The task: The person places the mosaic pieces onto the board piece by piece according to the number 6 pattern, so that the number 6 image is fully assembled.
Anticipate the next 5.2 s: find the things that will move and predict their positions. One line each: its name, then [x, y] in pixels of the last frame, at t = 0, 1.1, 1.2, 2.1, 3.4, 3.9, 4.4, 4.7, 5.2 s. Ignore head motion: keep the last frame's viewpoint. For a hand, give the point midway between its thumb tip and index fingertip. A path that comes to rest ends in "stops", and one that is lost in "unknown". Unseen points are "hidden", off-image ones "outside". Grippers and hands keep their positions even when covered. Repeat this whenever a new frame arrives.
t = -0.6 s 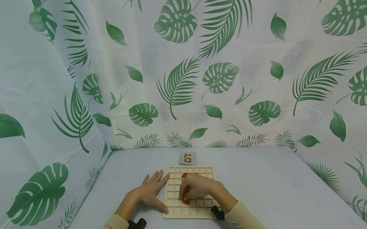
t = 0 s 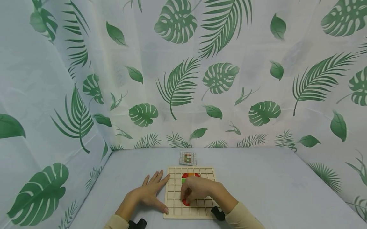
green square mosaic piece: [224, 194] [224, 194] [224, 194] [224, 194] [224, 194] [222, 190] [206, 184] [198, 187] [194, 191]
right hand: [190, 201] [202, 185] [205, 184] [228, 190] [231, 195] [229, 189] [211, 183] [203, 185] [199, 190]

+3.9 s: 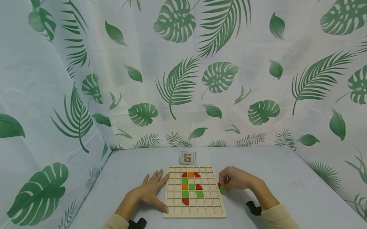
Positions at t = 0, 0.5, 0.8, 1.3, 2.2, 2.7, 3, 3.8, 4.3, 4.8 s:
green square mosaic piece: [222, 189] [205, 183] [198, 187] [193, 190] [192, 199] stops
right hand: [229, 188] [211, 182] [203, 184] [199, 189] [198, 197] [198, 199] [198, 201] [199, 195] [216, 179] [224, 181]

